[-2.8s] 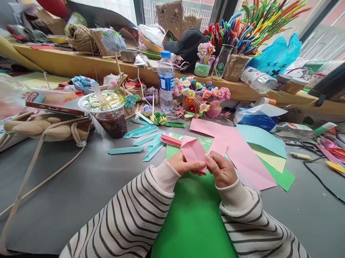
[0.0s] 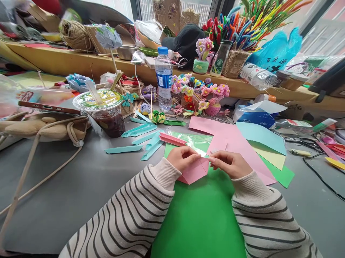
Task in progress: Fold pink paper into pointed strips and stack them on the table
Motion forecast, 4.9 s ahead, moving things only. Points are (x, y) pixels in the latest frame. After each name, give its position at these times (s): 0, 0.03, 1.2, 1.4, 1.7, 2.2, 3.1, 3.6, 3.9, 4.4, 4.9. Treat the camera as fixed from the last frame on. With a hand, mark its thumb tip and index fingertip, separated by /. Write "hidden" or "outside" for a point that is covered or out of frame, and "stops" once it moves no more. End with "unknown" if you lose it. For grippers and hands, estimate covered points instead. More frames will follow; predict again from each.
small pink folded paper: (195, 170) (195, 170) (202, 155) (203, 156) (203, 156) (202, 156) (201, 156) (202, 158) stops
left hand: (202, 156)/(199, 159) (202, 156)/(198, 159) (200, 150)/(198, 152) (201, 152)/(199, 151) (200, 148)/(198, 153) (200, 151)/(200, 151) (199, 148)/(198, 155) (201, 152)/(201, 152) stops
right hand: (210, 159)/(210, 162) (211, 158)/(211, 161) (214, 151)/(214, 151) (213, 152)/(210, 150) (213, 153)/(211, 147) (213, 152)/(208, 150) (208, 154)/(205, 151) (209, 153)/(206, 153) stops

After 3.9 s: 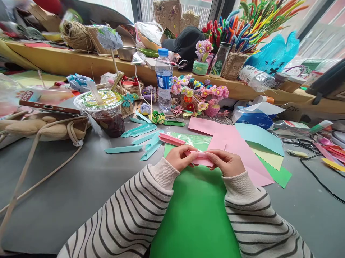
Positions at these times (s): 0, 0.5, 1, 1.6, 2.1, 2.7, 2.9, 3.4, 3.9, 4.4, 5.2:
small pink folded paper: (202, 158) (202, 160) (201, 161) (200, 164) (200, 162) (199, 157) (199, 157) (194, 156) (192, 156) (198, 177) (196, 178)
left hand: (201, 154)/(200, 154) (199, 155)/(200, 153) (199, 154)/(199, 154) (198, 155)/(198, 159) (196, 152)/(195, 157) (193, 147)/(192, 153) (196, 148)/(194, 152) (196, 149)/(192, 145) (194, 147)/(185, 137) (206, 168)/(200, 146) (205, 168)/(200, 148)
right hand: (208, 153)/(204, 155) (207, 155)/(203, 155) (207, 154)/(205, 156) (204, 157)/(203, 160) (206, 157)/(205, 160) (208, 154)/(206, 156) (210, 153)/(207, 155) (200, 160)/(200, 163) (199, 161)/(200, 163) (205, 157)/(203, 160) (206, 155)/(201, 159)

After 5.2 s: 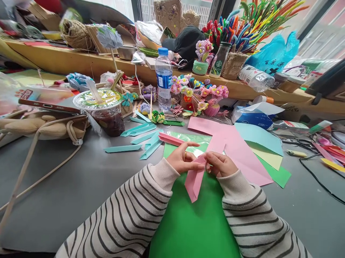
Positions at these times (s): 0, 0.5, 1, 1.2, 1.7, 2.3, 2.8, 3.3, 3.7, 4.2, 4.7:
small pink folded paper: (195, 178) (196, 183) (196, 184) (196, 181) (195, 179) (196, 173) (195, 171) (199, 167) (201, 166) (199, 164) (200, 163)
left hand: (204, 168)/(199, 147) (205, 170)/(202, 149) (205, 170)/(201, 150) (205, 168)/(201, 149) (205, 167)/(202, 149) (203, 158)/(199, 150) (201, 152)/(196, 156) (199, 150)/(195, 152) (202, 156)/(198, 147) (198, 151)/(198, 149) (196, 150)/(197, 149)
right hand: (206, 154)/(200, 159) (203, 157)/(197, 161) (201, 157)/(201, 165) (203, 156)/(203, 163) (205, 155)/(205, 166) (206, 153)/(201, 154) (198, 159)/(200, 154) (204, 160)/(201, 150) (206, 158)/(201, 149) (205, 158)/(201, 147) (203, 156)/(199, 149)

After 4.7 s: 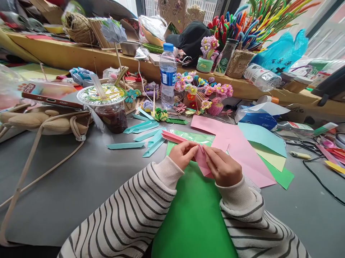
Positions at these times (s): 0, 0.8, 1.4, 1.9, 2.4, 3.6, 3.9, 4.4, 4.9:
small pink folded paper: (203, 161) (203, 165) (201, 166) (201, 166) (203, 166) (205, 167) (204, 165) (204, 171) (199, 158)
left hand: (200, 148)/(200, 147) (199, 149)/(199, 148) (199, 147)/(199, 149) (199, 147)/(199, 149) (201, 148)/(201, 149) (205, 153)/(204, 152) (204, 152)/(202, 151) (206, 154)/(204, 155) (199, 145)/(197, 146)
right hand: (207, 154)/(203, 147) (208, 156)/(201, 149) (207, 158)/(200, 150) (206, 158)/(200, 151) (207, 157)/(201, 150) (209, 157)/(204, 149) (206, 155)/(202, 152) (201, 159)/(201, 162) (201, 161)/(200, 164)

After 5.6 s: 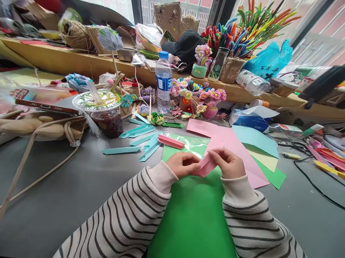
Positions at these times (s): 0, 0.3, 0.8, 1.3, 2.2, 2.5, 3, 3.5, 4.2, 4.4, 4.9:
small pink folded paper: (205, 165) (200, 155) (197, 153) (199, 157) (200, 155) (201, 155) (200, 157) (199, 157) stops
left hand: (204, 167)/(204, 167) (200, 157)/(198, 159) (197, 151)/(194, 149) (198, 154)/(197, 155) (196, 152)/(193, 156) (196, 154)/(194, 157) (198, 155)/(197, 156) (198, 154)/(198, 153) (200, 157)/(200, 155) (200, 159)/(200, 155) (199, 157)/(198, 155)
right hand: (210, 152)/(210, 153) (209, 154)/(208, 149) (206, 155)/(204, 157) (207, 156)/(203, 152) (212, 159)/(210, 148) (210, 159)/(209, 152) (209, 158)/(208, 157) (210, 158)/(205, 153) (206, 157)/(202, 156) (204, 158)/(201, 157) (203, 159)/(203, 158)

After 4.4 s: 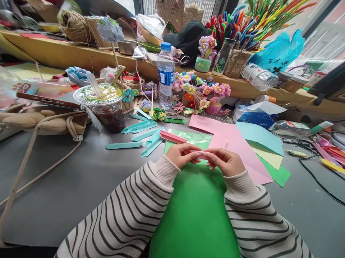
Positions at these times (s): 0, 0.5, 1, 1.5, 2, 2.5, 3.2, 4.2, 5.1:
small pink folded paper: (202, 155) (200, 155) (200, 154) (200, 154) (200, 155) (200, 155) (198, 162) (200, 163) (204, 152)
left hand: (203, 155)/(202, 151) (201, 153)/(200, 151) (202, 154)/(199, 153) (202, 156)/(200, 147) (202, 152)/(199, 153) (201, 151)/(199, 151) (203, 153)/(197, 146) (205, 159)/(197, 161) (206, 162)/(205, 158)
right hand: (207, 154)/(203, 154) (206, 155)/(205, 154) (206, 154)/(205, 155) (207, 154)/(207, 156) (206, 155)/(206, 158) (206, 154)/(208, 158) (202, 157)/(202, 164) (205, 154)/(204, 163) (209, 156)/(211, 138)

